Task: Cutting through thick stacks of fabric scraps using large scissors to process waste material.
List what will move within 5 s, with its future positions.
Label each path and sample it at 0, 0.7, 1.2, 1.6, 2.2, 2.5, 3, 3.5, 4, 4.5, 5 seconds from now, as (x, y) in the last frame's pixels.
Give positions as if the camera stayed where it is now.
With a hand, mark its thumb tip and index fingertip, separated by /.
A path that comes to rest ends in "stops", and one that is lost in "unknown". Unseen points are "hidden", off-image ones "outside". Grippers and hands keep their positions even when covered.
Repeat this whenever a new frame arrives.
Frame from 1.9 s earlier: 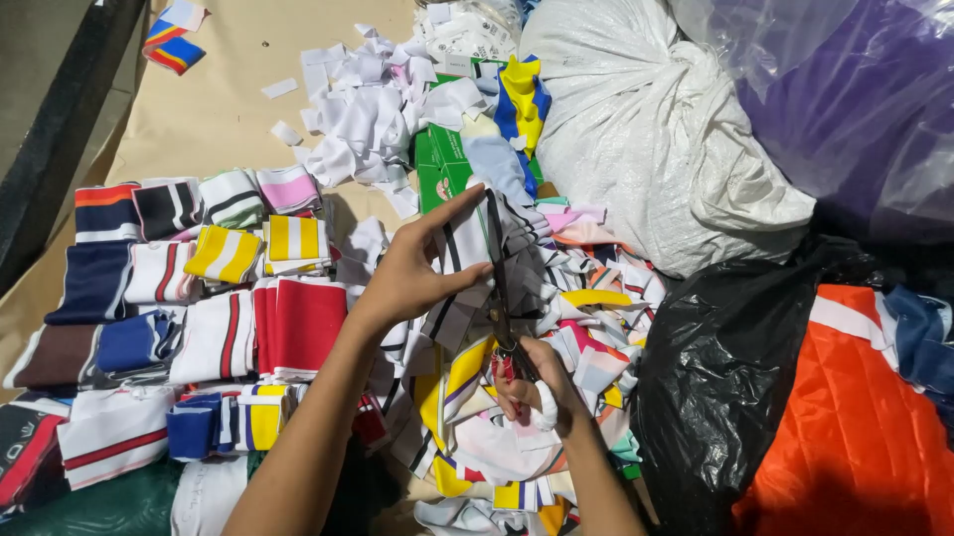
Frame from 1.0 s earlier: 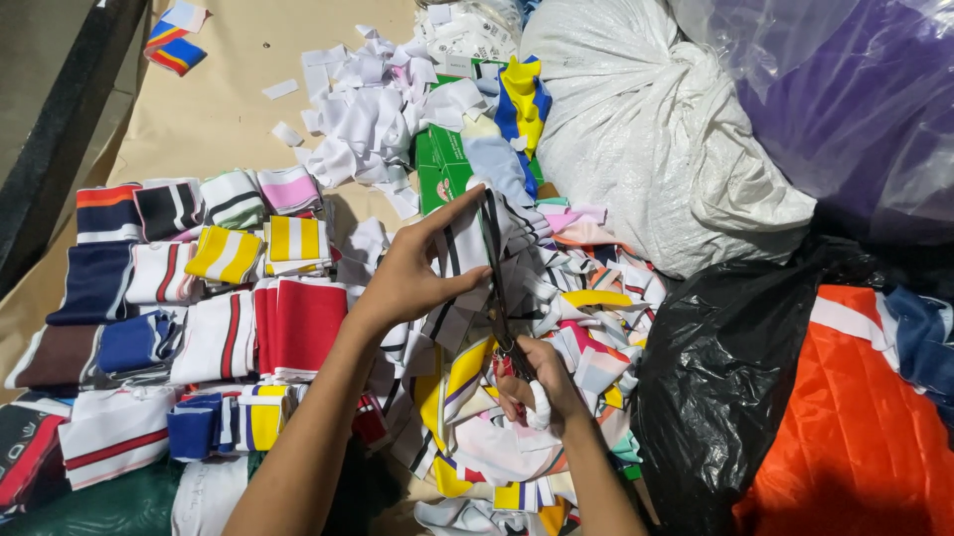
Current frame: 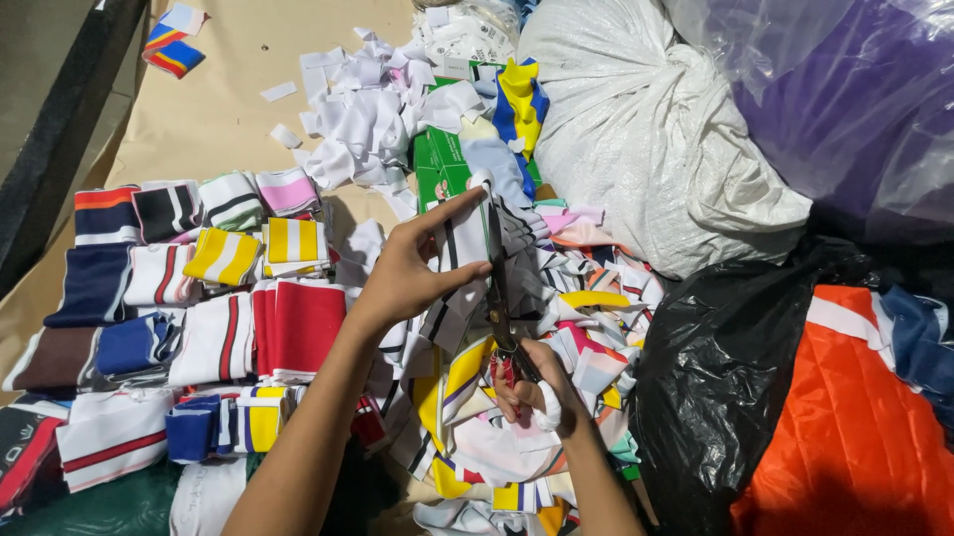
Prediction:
left hand: (488, 271)/(478, 189) (491, 273)/(478, 188) (491, 273)/(478, 186) (494, 275)/(481, 188) (486, 255)/(476, 187) (488, 260)/(476, 187) (490, 262)/(479, 188) (492, 264)/(480, 184) (492, 268)/(476, 181) (494, 276)/(481, 187) (483, 246)/(471, 188)

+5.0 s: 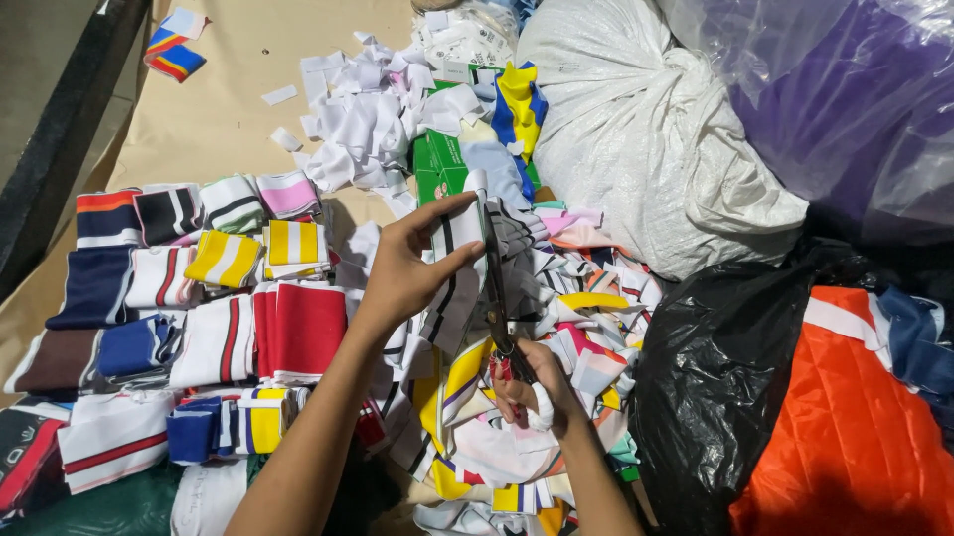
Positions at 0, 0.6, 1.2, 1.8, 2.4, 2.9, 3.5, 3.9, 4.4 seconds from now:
white fabric with black stripes: (462, 241) (470, 247) (471, 248) (474, 250) (476, 253) (476, 255) (466, 244) (473, 251) (473, 251)
left hand: (483, 248)/(470, 190) (498, 257)/(485, 188) (495, 260)/(484, 188) (495, 266)/(480, 186) (498, 271)/(485, 184) (502, 275)/(489, 182) (489, 253)/(477, 189) (497, 264)/(482, 183) (500, 265)/(483, 175)

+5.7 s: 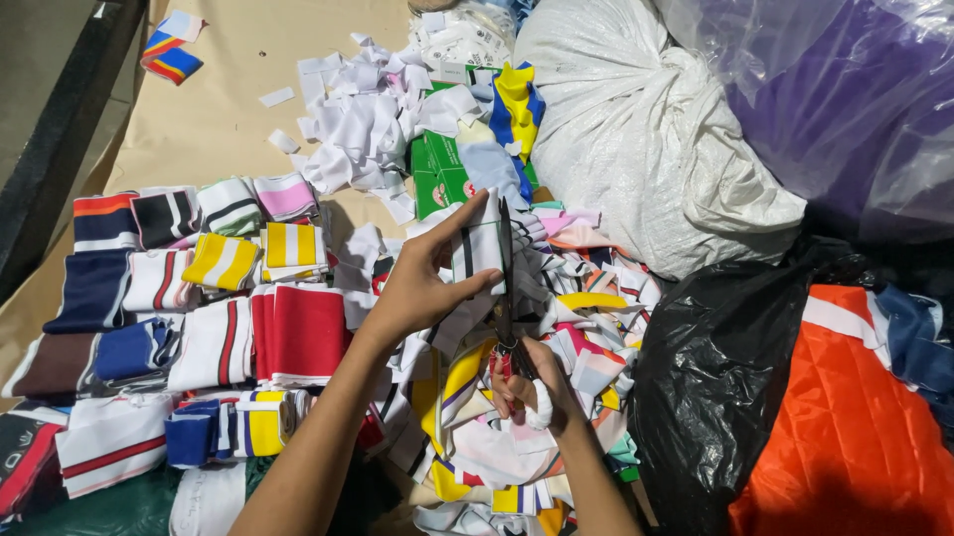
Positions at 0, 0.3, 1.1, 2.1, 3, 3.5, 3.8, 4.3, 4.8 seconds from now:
white fabric with black stripes: (477, 258) (478, 259) (469, 275) (469, 280) (470, 280) (470, 285) (471, 285) (470, 273) (474, 272)
left hand: (499, 271)/(485, 181) (500, 273)/(486, 181) (491, 253)/(483, 192) (494, 260)/(482, 188) (497, 255)/(490, 189) (496, 261)/(486, 192) (498, 263)/(487, 192) (475, 240)/(470, 204) (474, 251)/(462, 218)

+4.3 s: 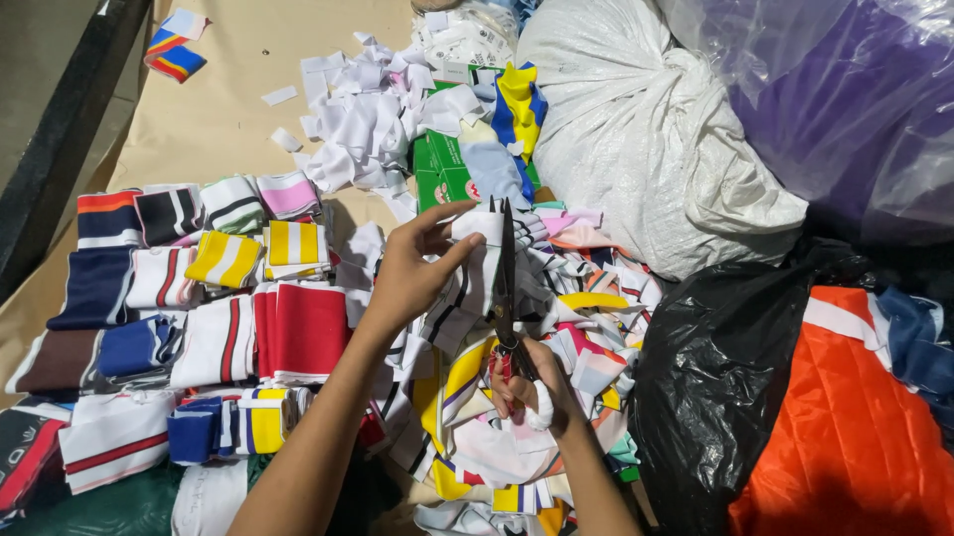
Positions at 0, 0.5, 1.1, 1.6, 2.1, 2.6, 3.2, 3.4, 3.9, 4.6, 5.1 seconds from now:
large scissors with red and white wrapped handles: (505, 319) (508, 318) (507, 318) (510, 317) (510, 316) (510, 316) (511, 316) (511, 314) (515, 307) (521, 295) (545, 299)
left hand: (476, 239)/(472, 202) (476, 250)/(464, 216) (475, 249)/(465, 214) (477, 255)/(471, 216) (478, 256)/(471, 216) (479, 258)/(475, 217) (482, 263)/(480, 221) (480, 262)/(479, 220) (481, 257)/(480, 216) (464, 223)/(470, 207) (495, 248)/(494, 221)
right hand: (504, 385)/(492, 373) (507, 382)/(492, 372) (502, 375)/(496, 374) (508, 380)/(496, 373) (504, 378)/(496, 373) (504, 377)/(496, 373) (509, 375)/(497, 372) (505, 376)/(497, 372) (504, 362)/(502, 362) (520, 316)/(538, 302) (496, 339)/(491, 317)

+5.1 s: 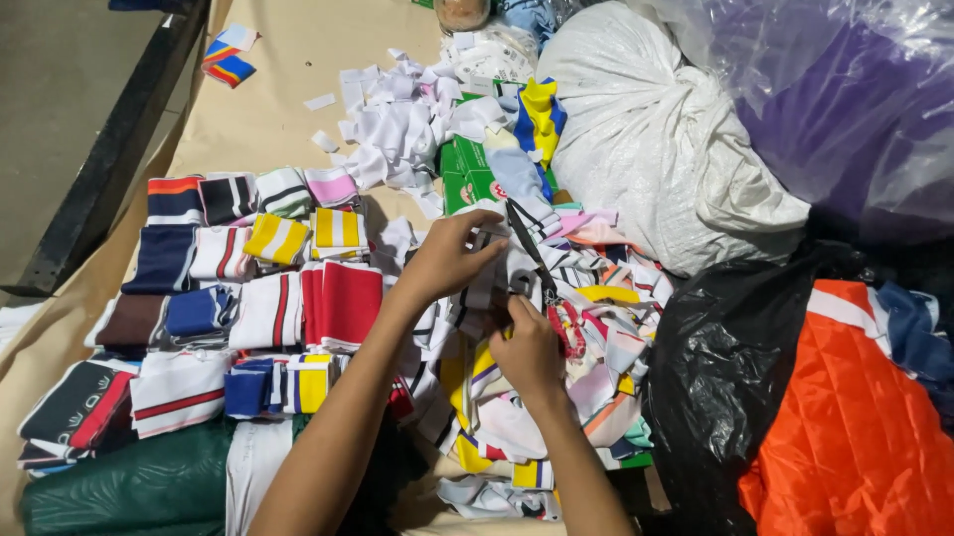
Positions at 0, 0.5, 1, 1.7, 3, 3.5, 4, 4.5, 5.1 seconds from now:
white fabric with black stripes: (486, 277) (468, 267) (485, 262) (482, 255) (518, 291) (500, 279) (522, 277) (520, 270) (530, 279)
left hand: (504, 241)/(503, 217) (443, 236)/(451, 222) (464, 254)/(479, 243) (470, 242)/(473, 215) (515, 283)/(515, 268) (480, 198)/(479, 190) (496, 263)/(507, 243) (487, 232)/(504, 206) (510, 278)/(474, 289)
right hand: (503, 332)/(499, 311) (502, 300)/(506, 285) (497, 299)/(503, 283) (477, 326)/(479, 319) (567, 293)/(546, 304) (592, 285)/(584, 278) (558, 288)/(571, 291) (570, 291)/(561, 277) (604, 286)/(578, 256)

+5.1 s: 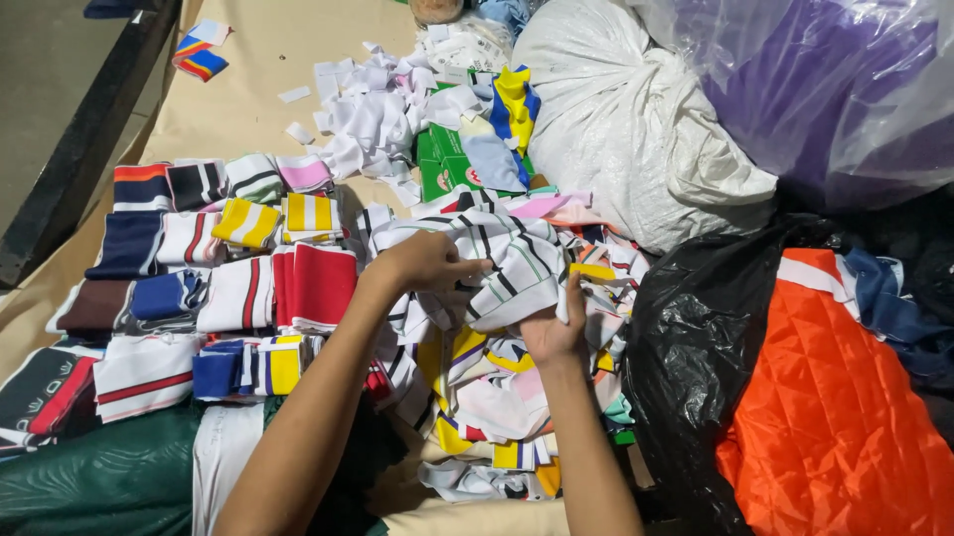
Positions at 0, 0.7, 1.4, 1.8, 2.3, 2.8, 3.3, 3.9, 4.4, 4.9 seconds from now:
large scissors with red and white wrapped handles: hidden hidden hidden hidden (541, 261) (549, 239) (551, 244) (539, 247) (543, 257) (563, 256)
white fabric with black stripes: (507, 268) (512, 242) (479, 215) (479, 223) (460, 213) (447, 237) (445, 233) (444, 233) (453, 228) (460, 235)
left hand: (486, 267)/(453, 280) (515, 246)/(498, 216) (434, 179)/(440, 140) (442, 189)/(459, 166) (429, 173)/(444, 166) (507, 296)/(534, 272) (512, 267)/(530, 269) (514, 278)/(518, 272) (486, 257)/(488, 249) (486, 237)/(494, 227)
right hand: (579, 273)/(554, 245) (552, 272)/(554, 241) (538, 281)/(540, 261) (516, 318)/(538, 310) (538, 282)/(535, 292) (538, 291)/(534, 281) (549, 295)/(528, 275) (548, 305)/(524, 279) (539, 316)/(525, 300) (577, 307)/(552, 307)

